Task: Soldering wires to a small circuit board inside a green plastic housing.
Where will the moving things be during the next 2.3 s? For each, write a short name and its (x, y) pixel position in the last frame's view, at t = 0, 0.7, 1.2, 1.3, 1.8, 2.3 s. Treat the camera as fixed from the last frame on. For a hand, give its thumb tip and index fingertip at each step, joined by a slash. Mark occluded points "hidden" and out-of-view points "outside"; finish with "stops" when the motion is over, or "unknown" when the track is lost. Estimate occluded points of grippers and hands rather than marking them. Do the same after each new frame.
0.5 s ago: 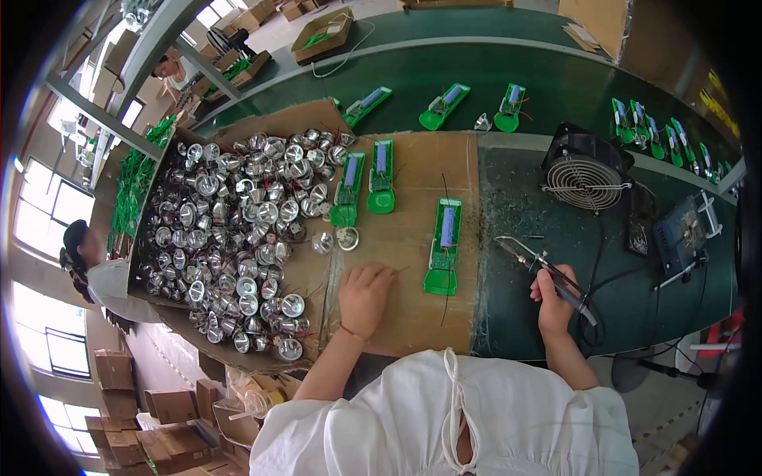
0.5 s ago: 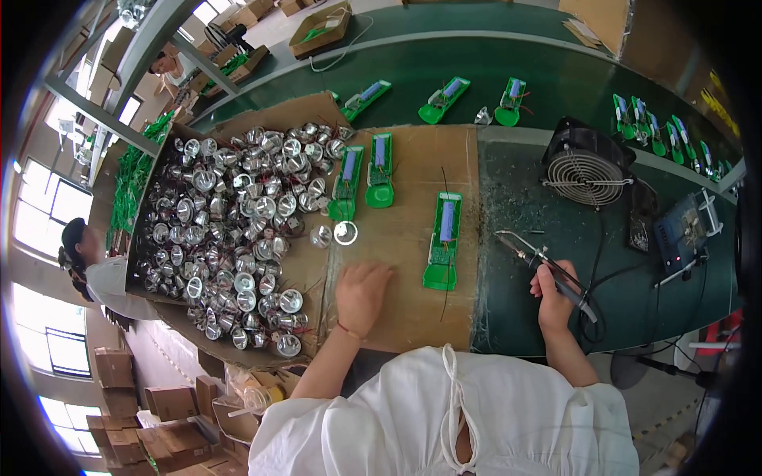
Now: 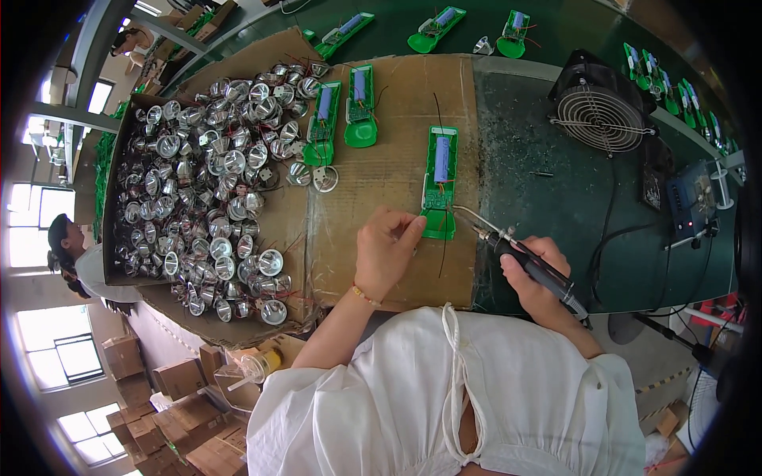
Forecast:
soldering iron with solder feeder: (530, 263) (530, 247) (538, 254) (536, 255) (528, 257) (537, 253)
left hand: (420, 220)/(416, 222) (423, 212)/(417, 219) (417, 224)/(414, 223) (416, 230)/(416, 227) (433, 212)/(428, 212) (433, 211)/(428, 215)
right hand: (503, 257)/(515, 245) (502, 233)/(508, 231) (512, 241)/(520, 235) unknown

